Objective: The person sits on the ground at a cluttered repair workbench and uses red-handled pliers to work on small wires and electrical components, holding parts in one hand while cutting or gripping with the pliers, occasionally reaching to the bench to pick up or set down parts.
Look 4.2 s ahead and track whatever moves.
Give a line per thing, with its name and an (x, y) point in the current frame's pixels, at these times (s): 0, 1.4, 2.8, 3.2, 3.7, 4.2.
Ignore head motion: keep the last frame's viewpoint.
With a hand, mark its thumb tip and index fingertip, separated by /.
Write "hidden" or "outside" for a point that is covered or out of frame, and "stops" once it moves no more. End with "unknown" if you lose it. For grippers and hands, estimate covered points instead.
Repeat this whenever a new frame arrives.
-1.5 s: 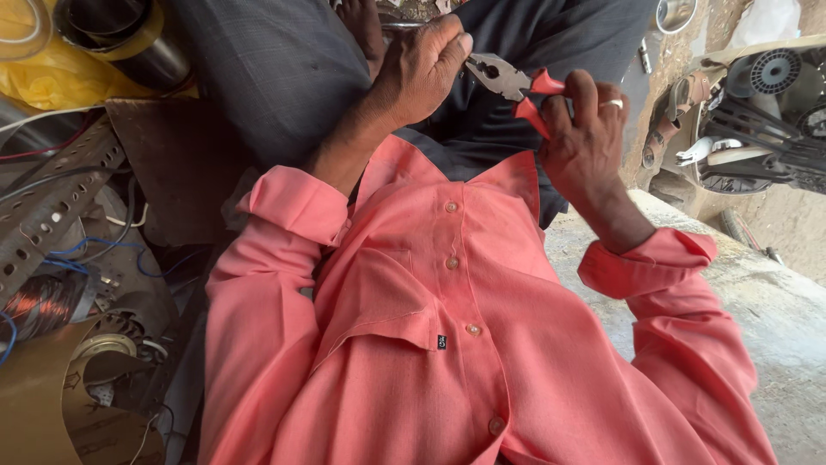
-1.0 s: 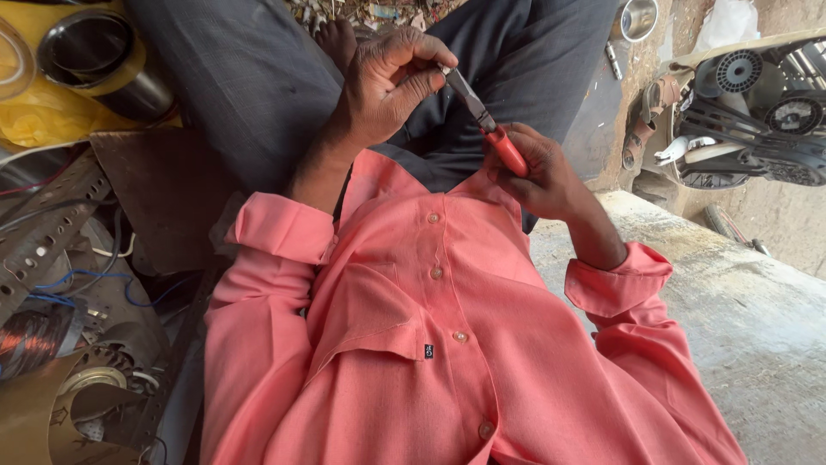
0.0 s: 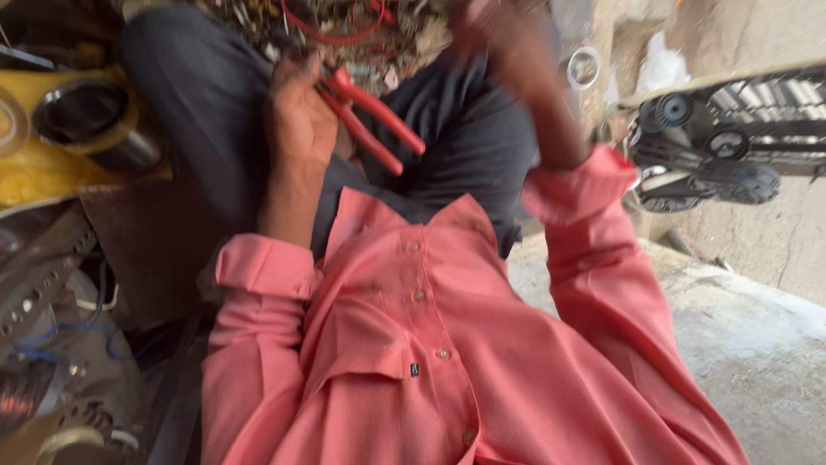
red-handled pliers: (338, 90) (488, 40) outside outside outside outside
left hand: (309, 62)/(309, 50) (308, 95)/(313, 74) outside (458, 1)/outside outside (450, 7)/outside

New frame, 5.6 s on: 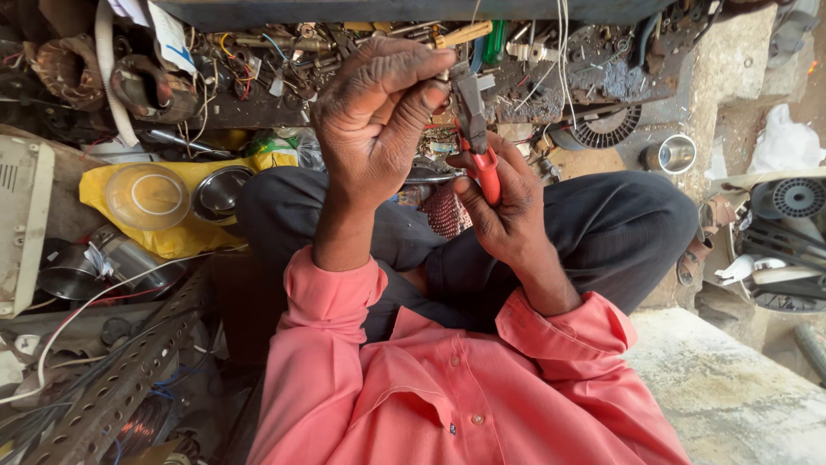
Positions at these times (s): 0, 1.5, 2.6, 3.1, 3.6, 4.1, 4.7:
red-handled pliers: (479, 147) (487, 142) (487, 137) (493, 135) (491, 138) (477, 139) (479, 143)
small metal component: (444, 76) (431, 71) (421, 60) (423, 62) (427, 68) (427, 73) (418, 82)
left hand: (442, 88)/(439, 60) (436, 78)/(428, 50) (415, 63)/(424, 46) (420, 75)/(416, 55) (426, 83)/(415, 57) (418, 70)/(415, 68) (417, 82)/(419, 59)
right hand: (455, 180)/(459, 155) (457, 179)/(473, 154) (477, 171)/(474, 141) (480, 162)/(482, 135) (481, 161)/(482, 135) (474, 166)/(477, 143) (464, 178)/(481, 155)

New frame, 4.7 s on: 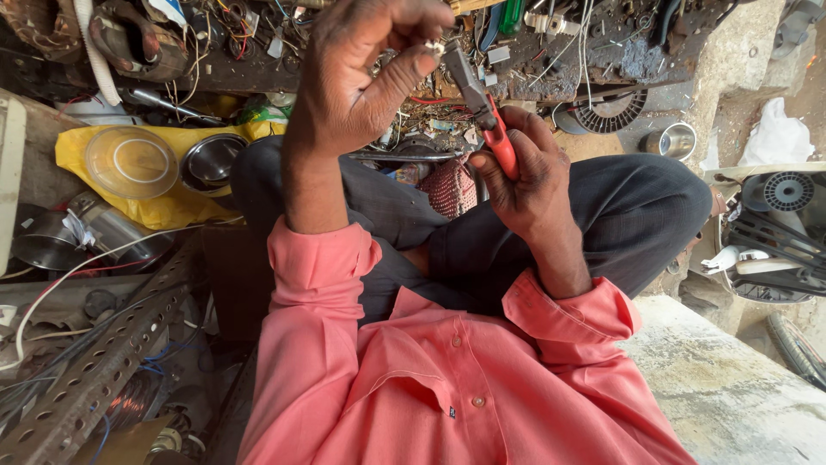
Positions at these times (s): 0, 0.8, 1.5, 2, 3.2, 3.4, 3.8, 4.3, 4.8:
red-handled pliers: (489, 120) (541, 76) (517, 102) (537, 81) (589, 99) (596, 100) (599, 108) (607, 111) (585, 108)
small metal component: (435, 48) (471, 7) hidden hidden (555, 117) (554, 118) (550, 118) (558, 116) (541, 122)
left hand: (434, 48)/(437, 22) (461, 5)/(460, 6) (463, 29)/(449, 32) (462, 5)/(462, 18) (554, 120)/(566, 102) (550, 116)/(564, 100) (540, 119)/(550, 105) (545, 114)/(548, 105) (531, 110)/(528, 110)
right hand: (471, 156)/(490, 134) (529, 117)/(546, 83) (514, 146)/(526, 120) (551, 116)/(558, 94) (564, 125)/(547, 111) (564, 124)/(550, 111) (560, 125)/(549, 117) (548, 133)/(547, 110) (539, 136)/(536, 122)

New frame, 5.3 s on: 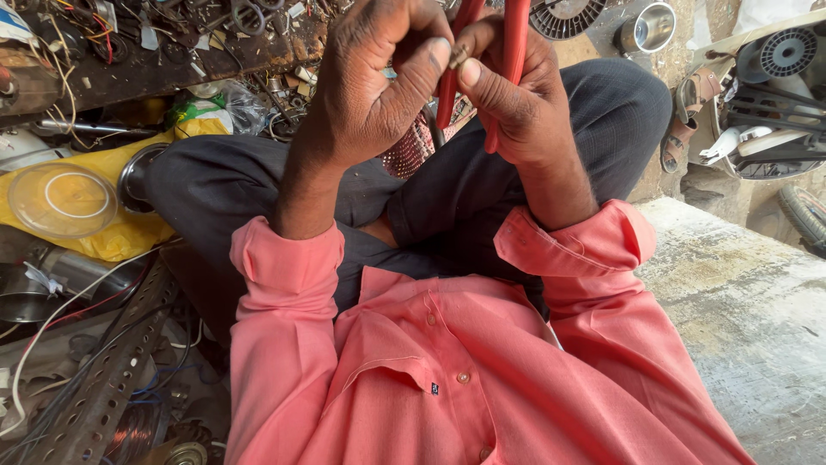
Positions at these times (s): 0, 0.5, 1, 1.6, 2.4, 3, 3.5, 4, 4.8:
red-handled pliers: (493, 32) (484, 20) (471, 17) outside (469, 5) (463, 15) (455, 15) (451, 21) (440, 26)
left hand: (440, 42)/(434, 43) outside outside outside outside outside outside outside outside
right hand: (467, 70)/(459, 56) (473, 128)/(469, 105) (458, 118)/(449, 97) (481, 62)/(477, 35) (455, 87)/(441, 60) (445, 77)/(436, 48) (436, 74)/(434, 47) (437, 70)/(440, 28) (432, 69)/(440, 33)

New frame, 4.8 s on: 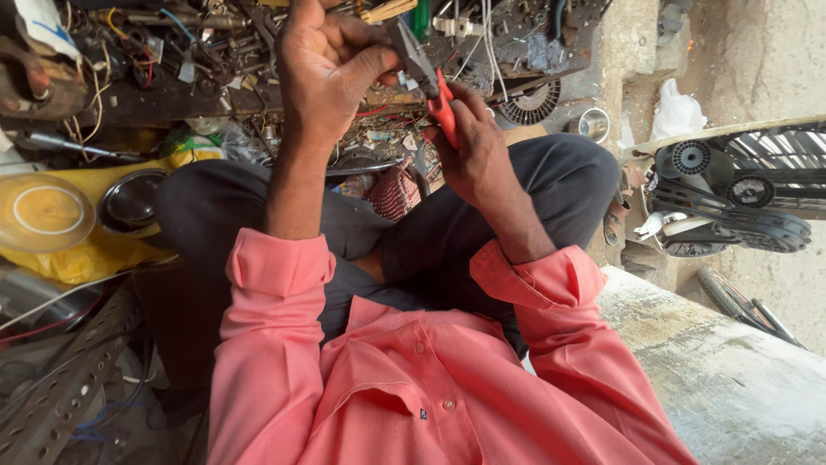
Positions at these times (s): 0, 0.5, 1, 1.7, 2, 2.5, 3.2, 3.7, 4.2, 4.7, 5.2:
red-handled pliers: (436, 98) (420, 91) (424, 71) outside outside outside (459, 66) (462, 58) (453, 47) (461, 27) (476, 26)
left hand: (387, 45)/outside (376, 56)/outside (410, 57)/(404, 35) (327, 4)/outside (324, 9)/outside (319, 20)/outside (374, 26)/(372, 10) unknown
right hand: (426, 131)/(436, 104) (409, 132)/(441, 86) (404, 121)/(419, 82) outside outside (517, 14)/outside (450, 135)/(436, 91) (450, 119)/(445, 82) (442, 108)/(437, 81) (440, 80)/(442, 58) (449, 70)/(446, 55)

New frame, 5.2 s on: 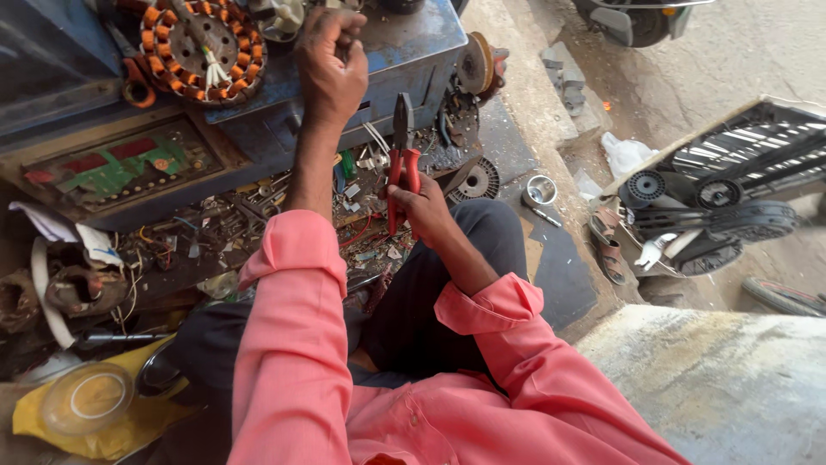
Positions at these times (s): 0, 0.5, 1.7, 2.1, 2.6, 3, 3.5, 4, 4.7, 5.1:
red-handled pliers: (403, 155) (407, 158) (333, 228) (331, 235) (325, 243) (332, 243) (356, 218) (332, 223) (360, 197) (359, 198)
left hand: (358, 42)/(360, 23) (364, 174)/(355, 164) (347, 223)/(348, 209) (296, 218)/(311, 204) (276, 217)/(292, 214) (288, 217)/(299, 213) (340, 228)/(351, 211) (353, 232)/(355, 212) (362, 233)/(371, 223) (358, 230)/(365, 216)
right hand: (394, 190)/(390, 180) (394, 177)/(398, 163) (352, 271)/(358, 253) (341, 266)/(351, 258) (339, 273)/(350, 282) (339, 269)/(356, 282) (354, 246)/(358, 248) (352, 264)/(356, 241) (380, 222)/(377, 236) (380, 226)/(373, 234)

